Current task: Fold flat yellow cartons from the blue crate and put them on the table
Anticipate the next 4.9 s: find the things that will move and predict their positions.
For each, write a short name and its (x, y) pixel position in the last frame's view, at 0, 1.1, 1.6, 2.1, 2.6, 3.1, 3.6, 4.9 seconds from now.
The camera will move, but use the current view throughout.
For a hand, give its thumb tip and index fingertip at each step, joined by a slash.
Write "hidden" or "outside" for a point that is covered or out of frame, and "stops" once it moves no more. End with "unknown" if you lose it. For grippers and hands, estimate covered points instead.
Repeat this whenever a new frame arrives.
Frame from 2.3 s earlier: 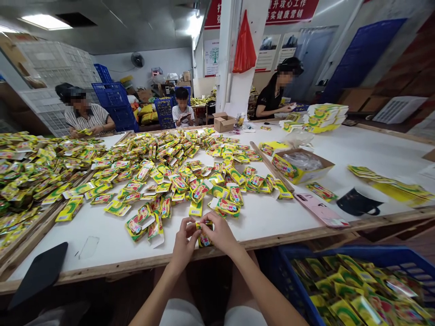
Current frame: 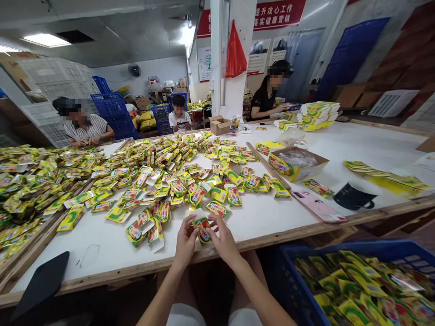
yellow carton: (145, 222) (145, 222) (145, 222) (148, 227) (190, 231) (195, 235) (194, 237) (235, 228)
left hand: (200, 227)/(197, 217) (205, 221)/(205, 219) (204, 230)/(205, 223) (148, 222)/(154, 217) (179, 219)/(178, 222) (194, 230)/(190, 220) (190, 229)/(188, 223) (169, 235)/(178, 224)
right hand: (208, 229)/(207, 218) (208, 219)/(207, 218) (213, 224)/(209, 223) (294, 238)/(293, 234) (197, 242)/(197, 227) (202, 225)/(199, 224) (197, 224)/(193, 222) (243, 226)/(240, 220)

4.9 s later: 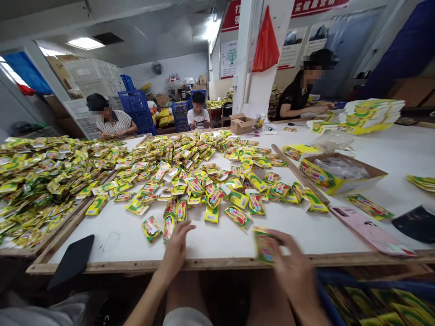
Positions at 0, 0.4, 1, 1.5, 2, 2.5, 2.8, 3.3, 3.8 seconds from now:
yellow carton: (169, 227) (168, 222) (204, 245) (205, 246) (206, 246) (271, 252) hidden hidden hidden
yellow carton: (215, 197) (215, 197) (215, 197) (215, 197) (215, 197) (215, 197) (216, 195) (212, 236) (207, 246)
left hand: (186, 238)/(196, 228) (170, 227)/(175, 225) (201, 238)/(199, 228) (201, 232)/(201, 227) (202, 227)/(203, 227) (205, 229)/(205, 219) (219, 203)/(218, 189) (210, 234)/(205, 219) (204, 235)/(206, 230)
right hand: (273, 244)/(269, 236) (327, 269)/(327, 265) (212, 238)/(209, 226) (209, 230)/(205, 227) (208, 226)/(207, 227) (276, 245)/(272, 238) (369, 296)/(361, 286) (228, 235)/(227, 225) (213, 231)/(209, 231)

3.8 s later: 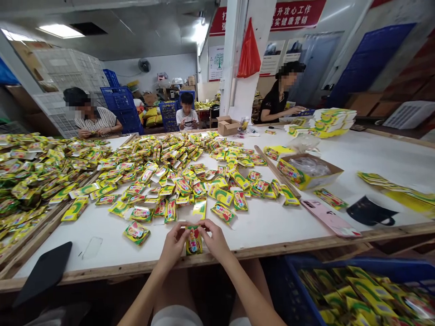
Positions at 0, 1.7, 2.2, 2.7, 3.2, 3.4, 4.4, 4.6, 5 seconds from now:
yellow carton: (171, 211) (170, 210) (190, 232) (198, 239) stops
yellow carton: (160, 208) (160, 208) (180, 221) stops
left hand: (191, 230)/(193, 226) (176, 214)/(165, 205) (194, 241)/(186, 226) (195, 234)/(191, 221) (196, 229)/(196, 222) (197, 231)/(199, 228) (198, 225)/(199, 225) (197, 223)/(199, 224) (194, 230)/(197, 225)
right hand: (199, 227)/(196, 227) (316, 266)/(316, 258) (194, 230)/(199, 218) (204, 235)/(204, 223) (205, 222)/(202, 220) (204, 228)/(200, 227) (203, 223)/(198, 225) (203, 221)/(199, 224) (207, 229)/(202, 229)

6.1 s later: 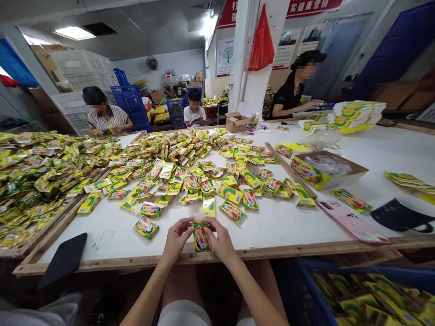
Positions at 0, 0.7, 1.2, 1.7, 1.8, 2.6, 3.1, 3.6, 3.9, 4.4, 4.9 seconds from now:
yellow carton: (201, 237) (203, 241) (202, 239) (244, 239) (317, 248) hidden hidden hidden hidden hidden hidden
yellow carton: (232, 212) (232, 212) (232, 212) (232, 212) (232, 212) (222, 216) (212, 235) (208, 237) (207, 236) (207, 238) hidden
yellow carton: (146, 228) (146, 228) (146, 228) (146, 228) (146, 228) (146, 228) (146, 228) (146, 228) (146, 228) (146, 228) (157, 228)
left hand: (195, 227)/(195, 220) (199, 228)/(201, 224) (199, 226)/(200, 225) (203, 225)/(204, 219) (208, 223)/(207, 219) (202, 227)/(200, 218) (212, 227)/(209, 219) (205, 224)/(207, 222) (203, 221)/(205, 222) (202, 229)/(202, 223) (163, 236)/(152, 217)
right hand: (206, 227)/(202, 220) (205, 227)/(201, 226) (206, 226)/(203, 224) (253, 236)/(248, 230) (318, 250)/(317, 243) (242, 224)/(238, 226) (223, 226)/(220, 223) (211, 224)/(208, 222) (209, 219)/(207, 222) (215, 226)/(211, 224) unknown

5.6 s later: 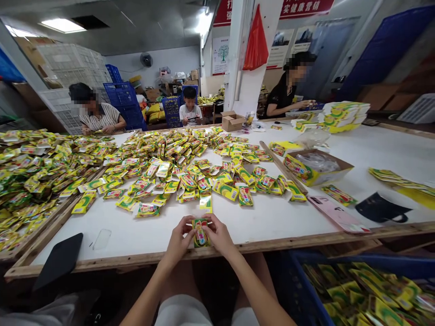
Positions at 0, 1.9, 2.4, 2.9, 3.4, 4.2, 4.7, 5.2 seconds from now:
yellow carton: (160, 199) (184, 218) (199, 224) (202, 232) (199, 234) (200, 233) (213, 233) hidden
yellow carton: (148, 210) (148, 210) (148, 210) (148, 210) (148, 210) (148, 210) (148, 210) (158, 217)
left hand: (197, 227)/(196, 218) (185, 225)/(180, 211) (198, 224)/(199, 221) (201, 228)/(196, 212) (196, 222)/(196, 218) (197, 216)/(197, 218) (191, 225)/(192, 217) (156, 224)/(154, 212)
right hand: (205, 225)/(202, 217) (333, 254)/(334, 246) (204, 223)/(205, 213) (206, 219)/(203, 218) (202, 217)/(200, 216) (201, 214)/(200, 217) (221, 224)/(219, 222) (276, 241)/(276, 239)

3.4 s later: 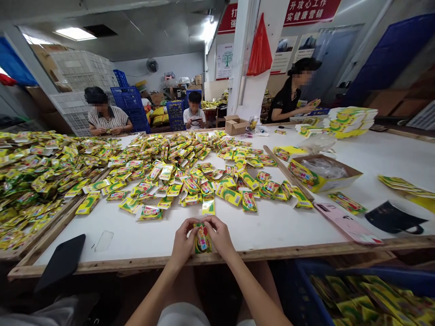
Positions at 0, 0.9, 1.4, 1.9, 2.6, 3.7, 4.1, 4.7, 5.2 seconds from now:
yellow carton: (202, 239) (202, 238) (215, 238) hidden hidden hidden hidden hidden hidden
yellow carton: (150, 213) (150, 213) (150, 213) (160, 220) (198, 227) (201, 239) (202, 240) (408, 295) hidden
yellow carton: (208, 206) (208, 206) (208, 206) (208, 206) (208, 206) (208, 206) (208, 206) (208, 209) (216, 228)
left hand: (198, 227)/(198, 222) (200, 221)/(199, 222) (193, 230)/(194, 221) (158, 227)/(156, 215) (197, 226)/(187, 212) (200, 226)/(201, 225) (199, 225)/(201, 224) (214, 216)/(205, 204) (206, 224)/(203, 218)
right hand: (205, 222)/(202, 221) (203, 218)/(202, 221) (224, 230)/(222, 227) (281, 249)/(281, 247) (203, 230)/(206, 218) (205, 223)/(203, 225) (205, 223)/(203, 225) (366, 265)/(377, 263) (223, 224)/(226, 218)

